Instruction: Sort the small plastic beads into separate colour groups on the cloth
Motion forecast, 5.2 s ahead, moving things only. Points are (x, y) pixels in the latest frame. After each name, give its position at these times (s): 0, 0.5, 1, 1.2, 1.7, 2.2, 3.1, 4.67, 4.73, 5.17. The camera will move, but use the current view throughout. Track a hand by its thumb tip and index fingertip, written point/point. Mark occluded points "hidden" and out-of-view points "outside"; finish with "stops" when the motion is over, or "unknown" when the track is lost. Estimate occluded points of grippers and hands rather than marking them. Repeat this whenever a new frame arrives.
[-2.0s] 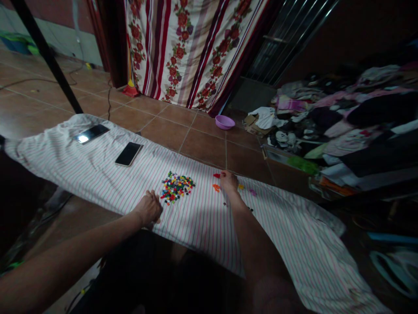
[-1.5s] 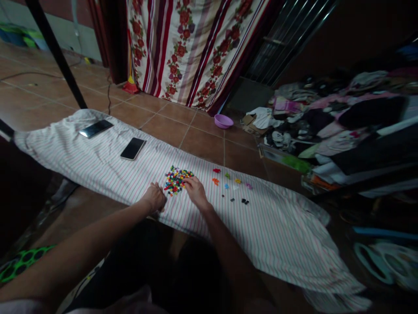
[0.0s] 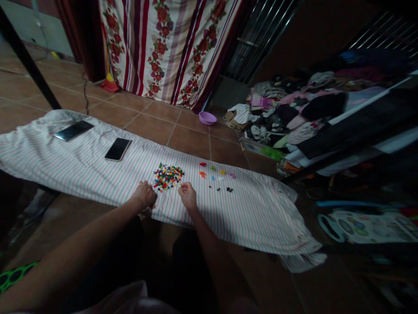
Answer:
small white bead: (180, 187) (208, 180) (226, 178) (225, 179) (223, 178) hidden hidden hidden hidden hidden
small dark brown bead: hidden hidden hidden hidden hidden hidden hidden hidden (173, 186) (195, 187)
right hand: (180, 188)/(181, 187) (209, 182)/(208, 180) (230, 181)/(228, 179) (226, 182)/(225, 181) (224, 181)/(222, 180) (214, 179)/(210, 176) (168, 191)/(165, 184) (174, 188)/(171, 186) (174, 189)/(172, 186) (196, 190)/(194, 188)

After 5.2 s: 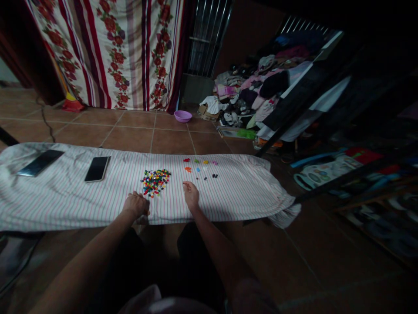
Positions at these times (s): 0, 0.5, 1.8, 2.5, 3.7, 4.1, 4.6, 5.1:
small dark brown bead: (184, 183) (199, 180) stops
left hand: (147, 212)/(143, 206) (147, 212)/(143, 206) (148, 212)/(142, 199) (150, 212)/(141, 196) (150, 207)/(141, 196) (151, 200)/(143, 190) (158, 191)/(154, 181) unknown
right hand: (185, 186)/(183, 184) (202, 182)/(200, 181) (210, 190)/(210, 188) (212, 192)/(214, 187) stops

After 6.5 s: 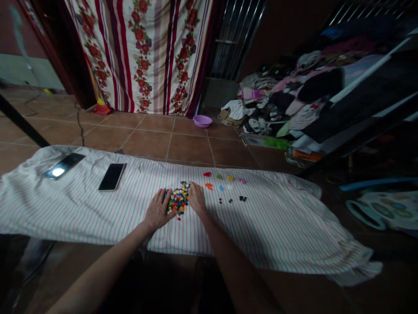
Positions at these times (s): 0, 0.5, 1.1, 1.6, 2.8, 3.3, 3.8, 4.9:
small grey bead: hidden hidden hidden hidden hidden (192, 194) (193, 195) (210, 201)
left hand: (176, 211)/(170, 191) (174, 201)/(173, 185) (176, 202)/(179, 189) (175, 207)/(174, 192) (178, 208)/(179, 194) (180, 209)/(180, 193) stops
right hand: (190, 189)/(187, 183) (179, 194)/(173, 192) (180, 197)/(175, 194) (179, 181)/(174, 181) (191, 197)/(187, 194) (193, 194)/(190, 191) (194, 195)/(192, 191) (211, 205)/(207, 203)

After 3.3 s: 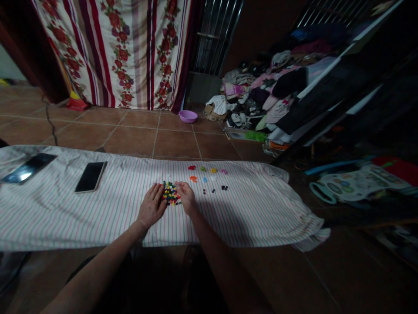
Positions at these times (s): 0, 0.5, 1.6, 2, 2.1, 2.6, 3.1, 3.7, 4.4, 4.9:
small grey bead: (177, 188) (178, 188) (194, 193) stops
small grey bead: hidden hidden hidden hidden hidden hidden hidden hidden (165, 205) (194, 197)
left hand: (166, 202)/(165, 187) (169, 205)/(168, 189) (168, 204)/(166, 190) (168, 204)/(166, 190) (168, 204)/(166, 190) (168, 204)/(166, 189) (165, 203)/(166, 189) (161, 200)/(164, 189) (161, 200)/(164, 193) (160, 200)/(163, 196)
right hand: (178, 187)/(176, 184) (180, 188)/(177, 184) (196, 196)/(192, 195) (196, 196)/(192, 195) (196, 196)/(193, 194) (198, 195)/(194, 194) (197, 199)/(193, 195) (172, 204)/(169, 201) (166, 209)/(163, 208) (194, 198)/(193, 197)

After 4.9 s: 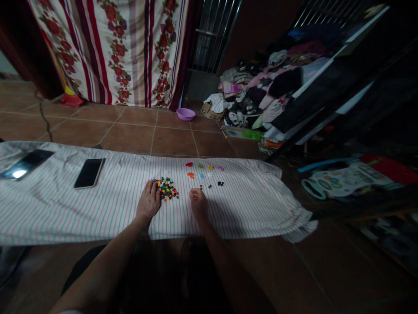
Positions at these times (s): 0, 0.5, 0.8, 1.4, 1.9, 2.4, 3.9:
left hand: (158, 196)/(161, 192) (158, 196)/(161, 193) (158, 195)/(161, 193) (157, 193)/(159, 185) (154, 193)/(157, 184) (152, 189)/(154, 184) (159, 174)/(161, 175)
right hand: (192, 193)/(190, 193) (195, 190)/(192, 188) (195, 191)/(190, 188) (194, 190)/(190, 186) (169, 192)/(163, 187) (173, 197)/(166, 192) (157, 207)/(160, 191)

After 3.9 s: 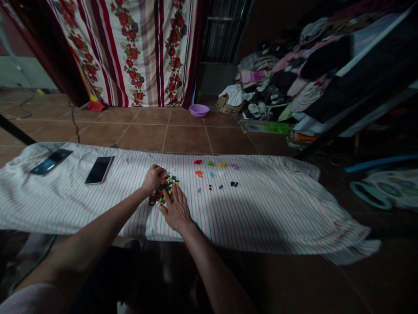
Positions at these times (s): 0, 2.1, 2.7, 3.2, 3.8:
left hand: (163, 172)/(166, 173) (173, 197)/(178, 194) (152, 195)/(155, 194) (154, 195)/(156, 192) (155, 195)/(155, 193)

